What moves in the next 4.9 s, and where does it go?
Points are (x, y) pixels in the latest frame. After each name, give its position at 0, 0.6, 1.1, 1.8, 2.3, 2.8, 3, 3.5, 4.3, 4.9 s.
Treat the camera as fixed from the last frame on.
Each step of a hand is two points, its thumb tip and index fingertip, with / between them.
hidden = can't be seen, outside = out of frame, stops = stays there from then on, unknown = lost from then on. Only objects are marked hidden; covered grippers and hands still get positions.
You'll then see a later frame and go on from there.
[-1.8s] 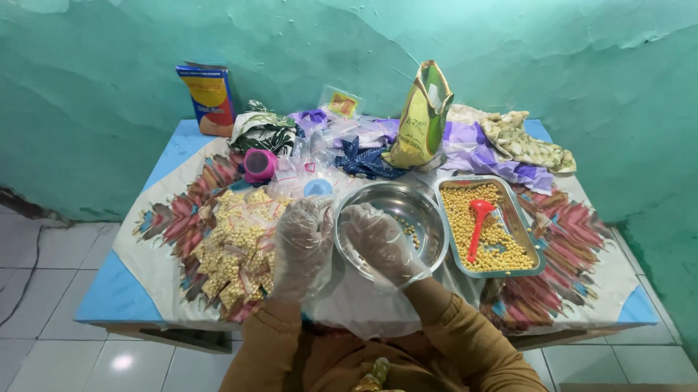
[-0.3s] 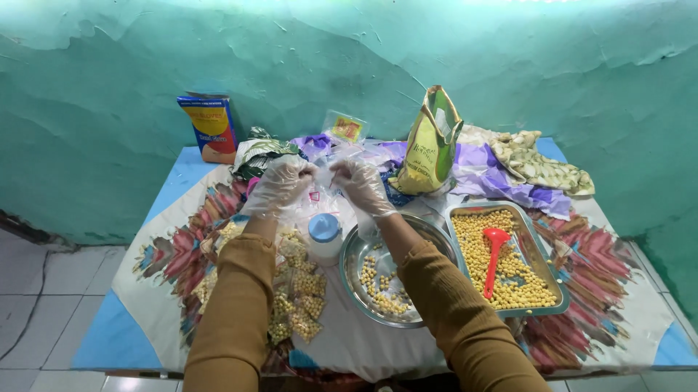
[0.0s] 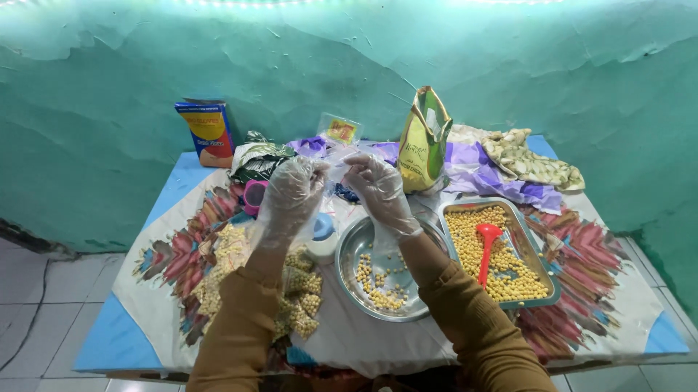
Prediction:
small clear plastic zip bag: (336, 170) (394, 227) (393, 233) (393, 227) (387, 231) (387, 230) (386, 228) (385, 235) (370, 231) (369, 230)
left hand: (323, 178)/(322, 176) (395, 231)/(389, 219) (391, 237)/(391, 237) (386, 232)/(388, 220) (389, 237)/(393, 226) (377, 234)/(384, 217) (395, 242)/(387, 216) (409, 230)/(403, 227) (387, 222)/(379, 216) (385, 224)/(377, 212)
right hand: (346, 176)/(344, 162) (398, 229)/(395, 210) (400, 228)/(395, 216) (394, 233)/(394, 212) (386, 239)/(384, 232) (392, 234)/(389, 227) (399, 239)/(387, 232) (398, 243)/(386, 242) (383, 255)/(387, 239) (377, 262)/(380, 264)

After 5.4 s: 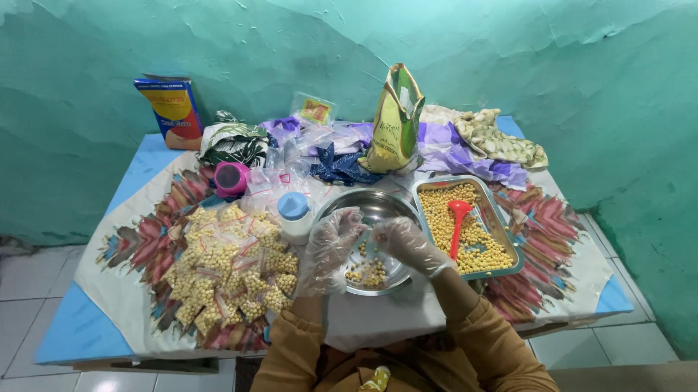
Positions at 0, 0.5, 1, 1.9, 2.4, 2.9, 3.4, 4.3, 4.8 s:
left hand: (370, 223)/(363, 211) (370, 239)/(361, 228) (361, 214)/(350, 203) (355, 212)/(344, 203) (358, 212)/(349, 204) (357, 210)/(346, 201) (363, 215)/(351, 204) (374, 221)/(367, 212) (363, 212)/(349, 203)
right hand: (373, 246)/(371, 244) (363, 226)/(355, 218) (384, 243)/(384, 231) (340, 233)/(357, 234) (379, 267)/(372, 254) (363, 275)/(357, 259) (367, 255)/(365, 248) (381, 214)/(361, 199) (360, 291)/(361, 262)

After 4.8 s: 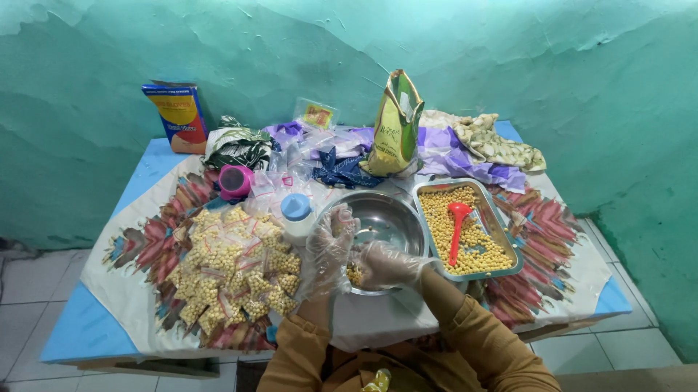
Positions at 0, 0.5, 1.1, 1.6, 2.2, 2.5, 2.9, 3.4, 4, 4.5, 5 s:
small clear plastic zip bag: (341, 224) (344, 223) (354, 227) (355, 230) (350, 224) (346, 225) (345, 225) (347, 224) (359, 229) (353, 223) (348, 224)
handful of small yellow snack balls: (354, 274) (359, 277) (370, 278) (370, 278) (370, 278) (358, 275) (356, 277) (357, 276) (366, 276) (366, 276) (360, 274)
left hand: (362, 214)/(349, 204) (364, 214)/(351, 204) (376, 228)/(369, 215) (382, 230)/(377, 220) (367, 220)/(356, 207) (365, 216)/(350, 200) (362, 216)/(349, 200) (364, 219)/(355, 204) (387, 232)/(381, 214) (369, 219)/(363, 202) (360, 214)/(349, 196)
right hand: (359, 292)/(361, 263) (361, 271)/(367, 261) (362, 224)/(360, 219) (368, 217)/(357, 209) (386, 249)/(388, 250) (365, 277)/(359, 271) (355, 275)/(355, 257) (362, 278)/(362, 274) (363, 232)/(358, 222) (378, 226)/(372, 220) (372, 273)/(370, 259)

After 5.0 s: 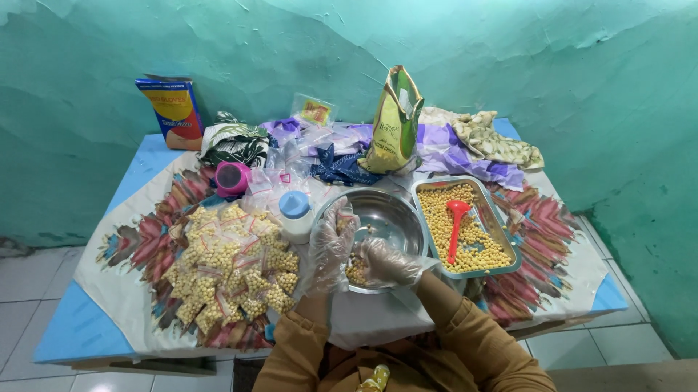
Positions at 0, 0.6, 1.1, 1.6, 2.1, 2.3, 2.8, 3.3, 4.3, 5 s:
small clear plastic zip bag: (345, 222) (345, 221) (347, 222) (355, 225) (354, 223) (356, 223) (351, 228) (344, 227) (347, 225) (360, 231)
handful of small yellow snack balls: (357, 271) (357, 271) (364, 272) (364, 272) (364, 272) (364, 272) (364, 272) (364, 272) (357, 274) (381, 268)
left hand: (357, 212)/(346, 193) (358, 213)/(348, 197) (363, 220)/(357, 208) (375, 218)/(372, 213) (375, 210)/(370, 201) (386, 217)/(381, 206) (369, 221)/(363, 216) (361, 215)/(349, 203) (366, 214)/(352, 200) (376, 231)/(372, 227)
right hand: (369, 270)/(367, 256) (358, 278)/(357, 268) (373, 229)/(370, 226) (365, 218)/(355, 210) (361, 216)/(356, 209) (362, 218)/(360, 215) (361, 214)/(358, 206) (359, 259)/(358, 250) (366, 263)/(360, 249) (387, 248)/(380, 249)

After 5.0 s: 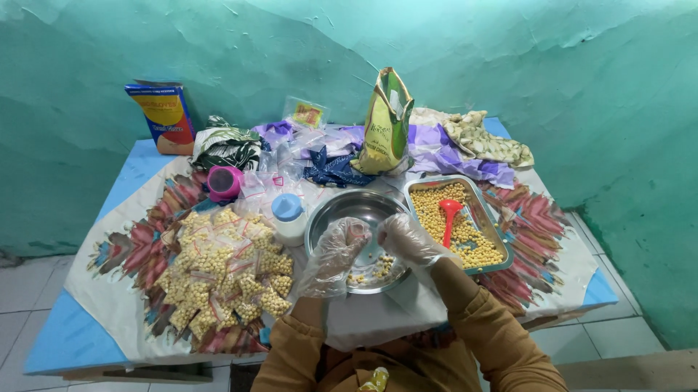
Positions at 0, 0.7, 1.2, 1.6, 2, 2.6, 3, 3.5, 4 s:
small clear plastic zip bag: (354, 234) (360, 239) (338, 224) (330, 223) (330, 224) (334, 229) (341, 232) (354, 234) (354, 235)
handful of small yellow snack balls: (374, 271) (374, 271) (377, 269) (352, 274) (348, 272) (350, 273) (360, 275) stops
left hand: (370, 234)/(366, 230) (385, 244)/(378, 238) (354, 215)/(345, 209) (347, 213)/(338, 206) (346, 212)/(336, 206) (352, 213)/(339, 205) (361, 222)/(352, 218) (370, 239)/(365, 231) (374, 240)/(364, 223)
right hand: (381, 250)/(375, 251) (367, 233)/(354, 225) (380, 268)/(388, 255) (358, 281)/(358, 269) (356, 264)/(350, 252) (349, 277)/(349, 261) (362, 263)/(359, 257) (359, 234)/(353, 229) (356, 228)/(345, 221)

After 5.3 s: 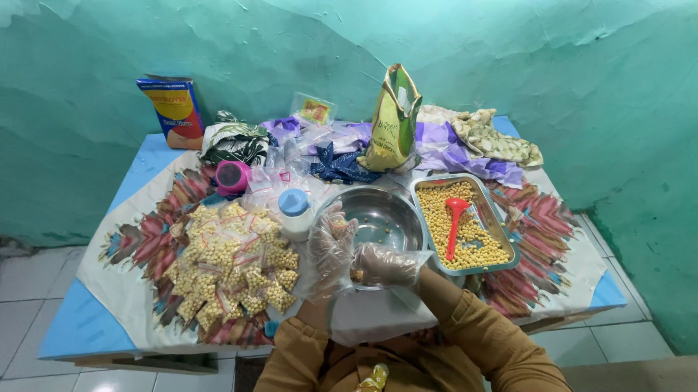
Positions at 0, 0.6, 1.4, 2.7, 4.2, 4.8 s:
small clear plastic zip bag: (339, 225) (344, 227) (356, 230) (336, 221) (342, 223) (343, 225)
left hand: (357, 215)/(342, 201) (365, 221)/(353, 207) (376, 230)/(370, 224) (351, 214)/(338, 200) (357, 212)/(345, 200) (358, 216)/(347, 202)
right hand: (362, 249)/(366, 247) (360, 278)/(362, 269) (354, 232)/(348, 228) (363, 242)/(361, 230) (368, 282)/(363, 272) (359, 277)/(359, 272)

